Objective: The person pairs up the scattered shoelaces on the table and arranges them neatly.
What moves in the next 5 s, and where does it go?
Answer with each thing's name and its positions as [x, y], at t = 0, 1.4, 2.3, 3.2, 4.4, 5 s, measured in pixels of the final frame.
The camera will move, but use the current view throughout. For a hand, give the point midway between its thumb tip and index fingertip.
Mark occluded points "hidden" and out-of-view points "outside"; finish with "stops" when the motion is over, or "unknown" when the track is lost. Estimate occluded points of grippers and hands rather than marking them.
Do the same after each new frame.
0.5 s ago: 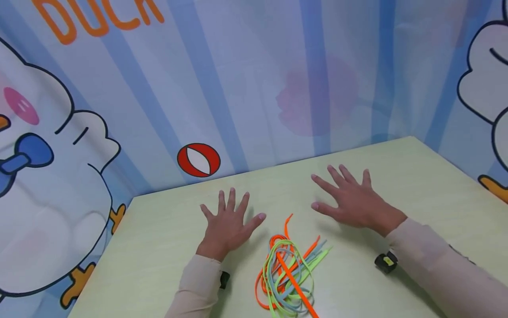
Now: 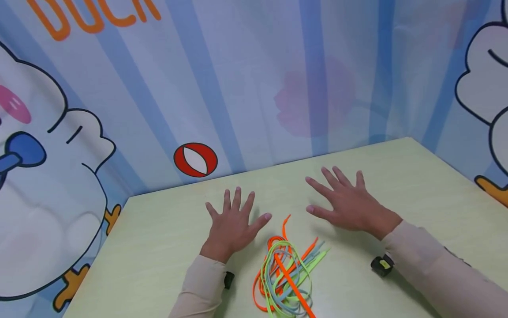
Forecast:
neon green shoelace: [282, 242] [282, 242] [282, 242] [285, 242] [281, 229] [283, 216]

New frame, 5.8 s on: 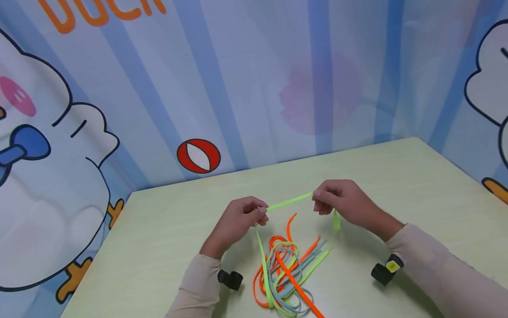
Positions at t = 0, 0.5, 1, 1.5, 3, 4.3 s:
neon green shoelace: [282, 204] [286, 196] [288, 189] [288, 186] [286, 176] [286, 181]
left hand: [265, 205] [259, 201] [250, 198] [243, 196] [228, 182] [217, 188]
right hand: [309, 197] [321, 182] [328, 178] [332, 174] [332, 165] [343, 165]

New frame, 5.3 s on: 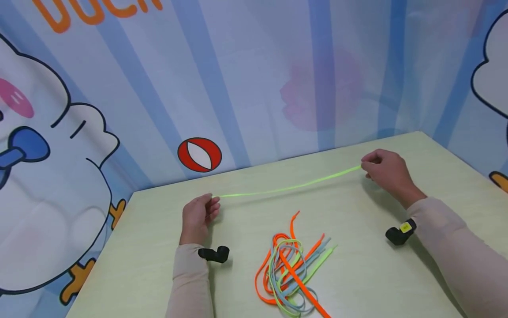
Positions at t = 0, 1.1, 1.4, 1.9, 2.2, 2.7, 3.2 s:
left hand: [214, 191] [207, 194] [208, 195] [205, 194] [203, 193] [212, 192] [225, 192]

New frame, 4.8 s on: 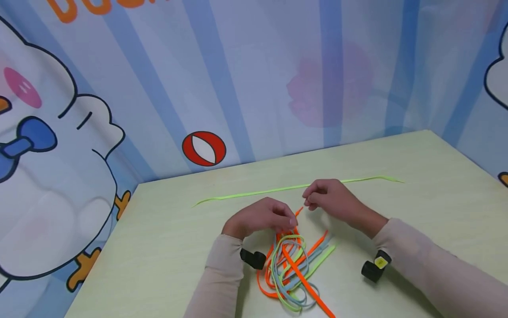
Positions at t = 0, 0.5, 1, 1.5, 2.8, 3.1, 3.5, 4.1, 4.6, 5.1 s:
neon green shoelace: [293, 237] [293, 237] [302, 239] [303, 231] [281, 190] [279, 191] [281, 189] [277, 187] [280, 181] [284, 178]
left hand: [292, 219] [300, 229] [297, 231] [298, 226] [277, 192] [272, 193] [268, 195] [255, 199] [247, 199] [248, 194]
right hand: [302, 194] [303, 196] [302, 198] [301, 201] [288, 216] [293, 209] [304, 192] [319, 175] [322, 167] [318, 166]

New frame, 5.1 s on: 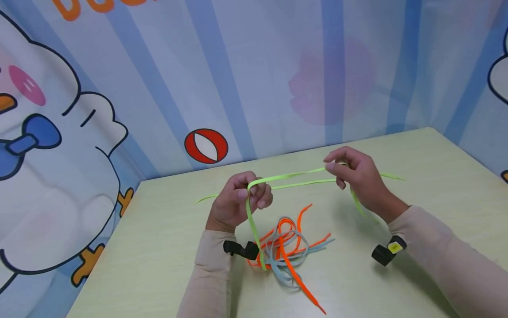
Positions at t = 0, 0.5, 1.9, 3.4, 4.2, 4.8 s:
neon green shoelace: [286, 176] [288, 165] [291, 168] [291, 172] [293, 178] [293, 183]
left hand: [250, 192] [247, 180] [225, 173] [223, 180] [222, 185] [219, 187]
right hand: [320, 165] [325, 162] [343, 163] [345, 164] [349, 162] [355, 163]

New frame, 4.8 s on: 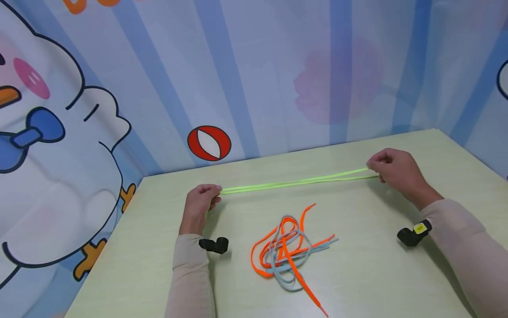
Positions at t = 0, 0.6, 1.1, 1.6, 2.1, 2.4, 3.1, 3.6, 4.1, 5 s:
left hand: [222, 185] [220, 189] [218, 187] [218, 186] [214, 183] [212, 183] [207, 185] [205, 185] [215, 179] [236, 176]
right hand: [359, 163] [364, 167] [364, 166] [368, 167] [372, 164] [373, 164] [377, 162] [380, 163] [368, 160] [340, 168]

